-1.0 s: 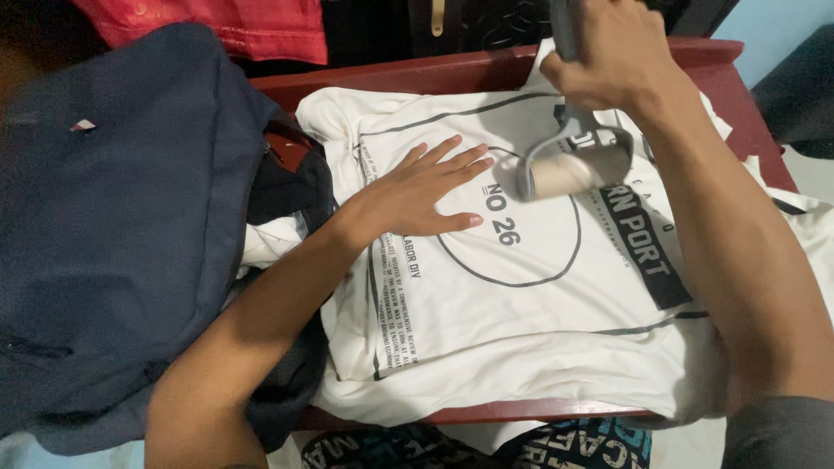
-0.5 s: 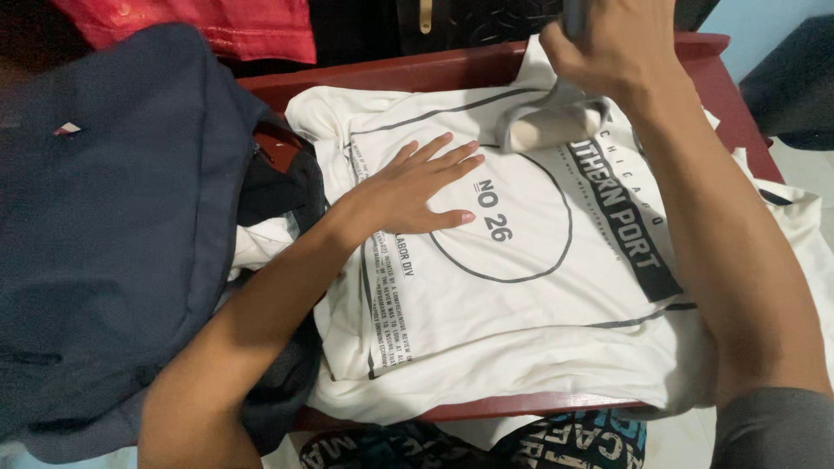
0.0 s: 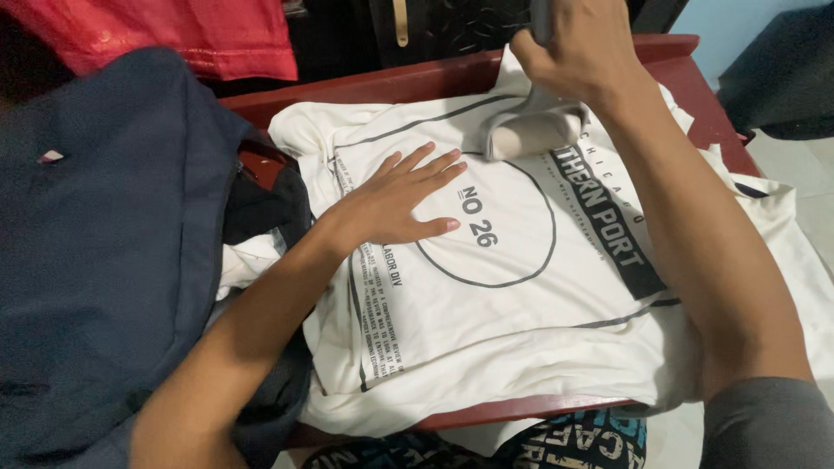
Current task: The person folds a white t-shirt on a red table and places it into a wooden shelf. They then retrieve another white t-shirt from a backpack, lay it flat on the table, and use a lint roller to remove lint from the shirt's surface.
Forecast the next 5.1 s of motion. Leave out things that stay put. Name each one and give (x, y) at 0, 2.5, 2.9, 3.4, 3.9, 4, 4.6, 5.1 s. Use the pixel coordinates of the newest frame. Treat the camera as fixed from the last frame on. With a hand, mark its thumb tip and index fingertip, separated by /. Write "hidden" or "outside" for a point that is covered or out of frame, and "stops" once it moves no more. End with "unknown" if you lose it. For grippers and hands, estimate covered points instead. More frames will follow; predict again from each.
gray lint roller: (537, 115) (575, 72) (637, 120) (651, 142) (644, 123) (645, 123) (642, 148) (647, 147)
right hand: (528, 42)/(548, 10) outside (649, 25)/outside (674, 58)/outside (682, 58)/(722, 7) (681, 62)/(720, 8) (682, 75)/(717, 16) (688, 65)/(732, 9)

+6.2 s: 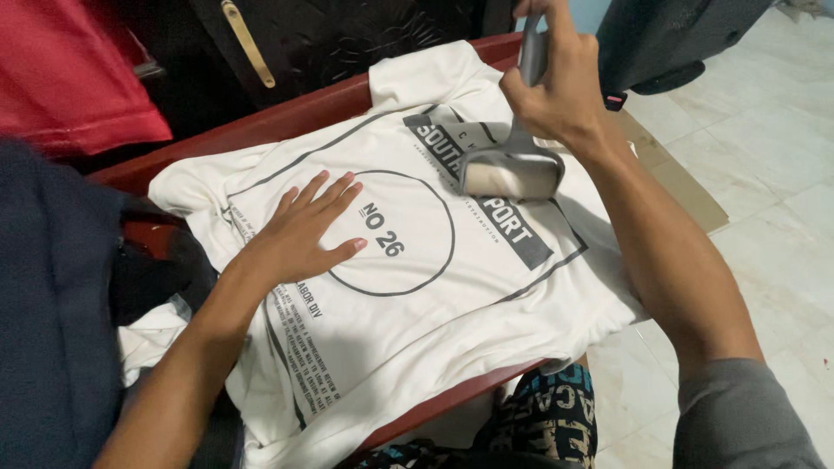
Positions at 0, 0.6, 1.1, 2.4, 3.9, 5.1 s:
gray lint roller: (516, 152) (522, 147) (516, 157) (511, 177) (496, 186) (482, 175)
right hand: (520, 66)/(531, 14) (522, 64)/(538, 32) (511, 72)/(528, 19) (495, 106)/(498, 86) (488, 93)/(484, 81) (492, 93)/(497, 73)

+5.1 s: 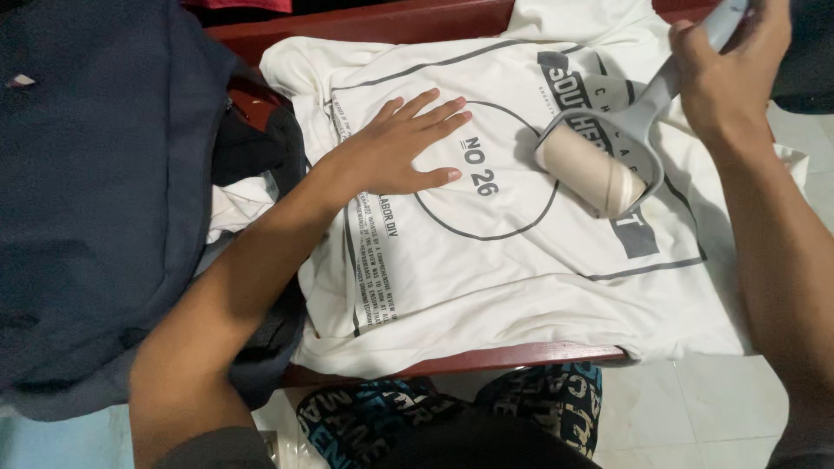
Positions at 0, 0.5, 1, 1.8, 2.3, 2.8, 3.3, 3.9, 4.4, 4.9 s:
gray lint roller: (618, 138) (557, 211) (535, 238) (553, 180) (495, 235) (529, 186) (558, 133) (533, 142) (521, 158) (472, 212)
left hand: (456, 179)/(467, 114) (459, 179)/(469, 114) (457, 178)/(468, 113) (456, 178)/(467, 115) (455, 168)/(464, 117) (423, 140)/(417, 91) (426, 141)/(417, 91) (427, 141)/(417, 91) (424, 164)/(424, 103) (379, 242)/(426, 120)
right hand: (680, 36)/(701, 8) (586, 103)/(606, 74) (557, 128)/(569, 96) (562, 119)/(615, 45) (514, 182)/(564, 95) (547, 151)/(611, 69) (589, 96)/(613, 45) (549, 122)/(581, 63) (532, 137)/(574, 74) (500, 191)/(520, 118)

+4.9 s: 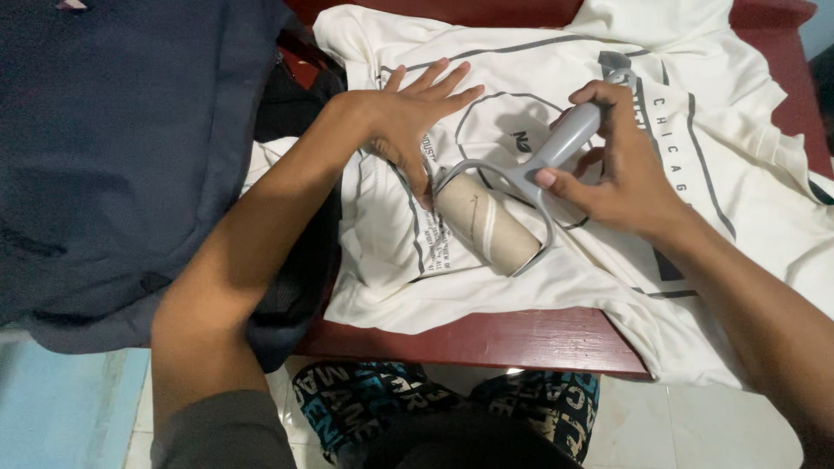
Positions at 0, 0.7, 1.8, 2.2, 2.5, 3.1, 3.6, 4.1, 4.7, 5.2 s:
gray lint roller: (513, 193) (636, 115) (713, 65) (639, 67) (757, 46) (734, 46) (645, 72) (699, 59) (789, 47) hidden
left hand: (409, 208)/(480, 88) (479, 185)/(503, 69) (503, 187)/(526, 87) stops
right hand: (548, 175)/(587, 99) (714, 62)/(774, 16) outside/(827, 0) (723, 8)/outside outside outside (732, 14)/outside (792, 18)/outside outside unknown

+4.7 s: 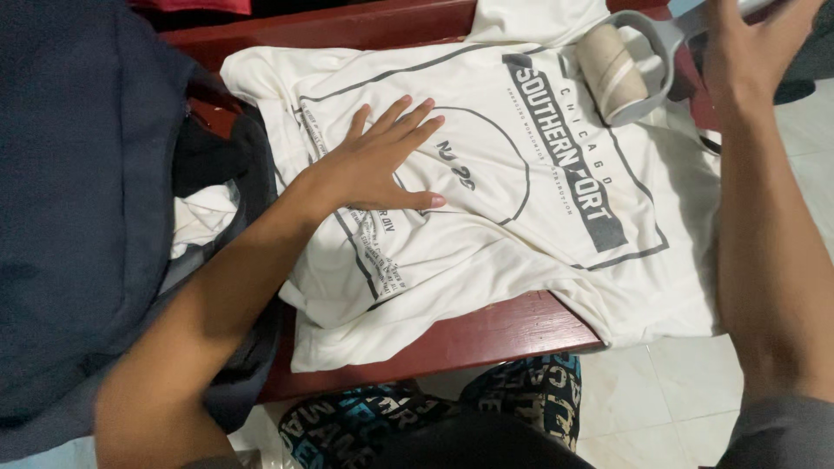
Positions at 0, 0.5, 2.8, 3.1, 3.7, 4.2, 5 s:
gray lint roller: (644, 55) hidden hidden (562, 86) (578, 89) (625, 72) (604, 79)

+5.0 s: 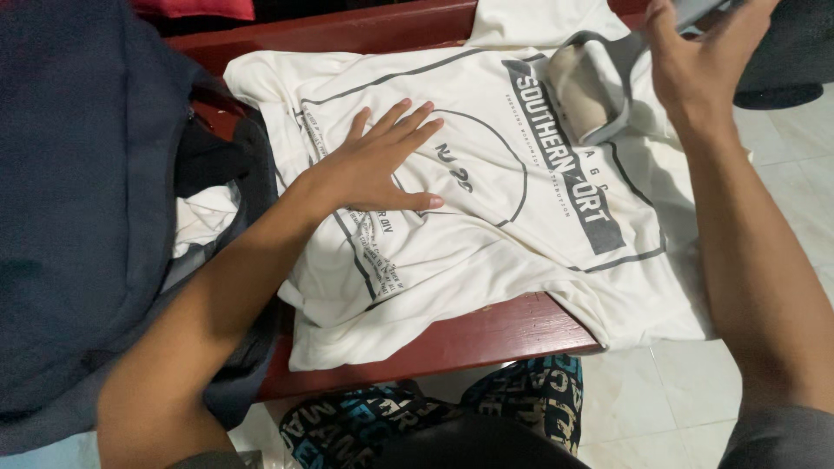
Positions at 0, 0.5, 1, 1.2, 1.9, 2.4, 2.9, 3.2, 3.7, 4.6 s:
gray lint roller: (605, 78) (611, 78) (542, 87) (607, 107) (589, 90) (610, 109) (515, 90) (570, 125) (585, 124) (512, 115)
left hand: (436, 210)/(438, 120) (424, 226)/(439, 123) (425, 228)/(443, 118) (424, 229)/(444, 119) (427, 227)/(443, 121) (423, 228)/(443, 119) (439, 163)/(419, 90) (436, 170)/(416, 94) stops
right hand: (668, 17)/outside (667, 15)/outside (602, 32)/outside (655, 27)/outside (667, 27)/outside (676, 47)/(659, 59) (578, 112)/(558, 89) (647, 92)/(620, 89) (664, 74)/(622, 94) (587, 104)/(566, 103)

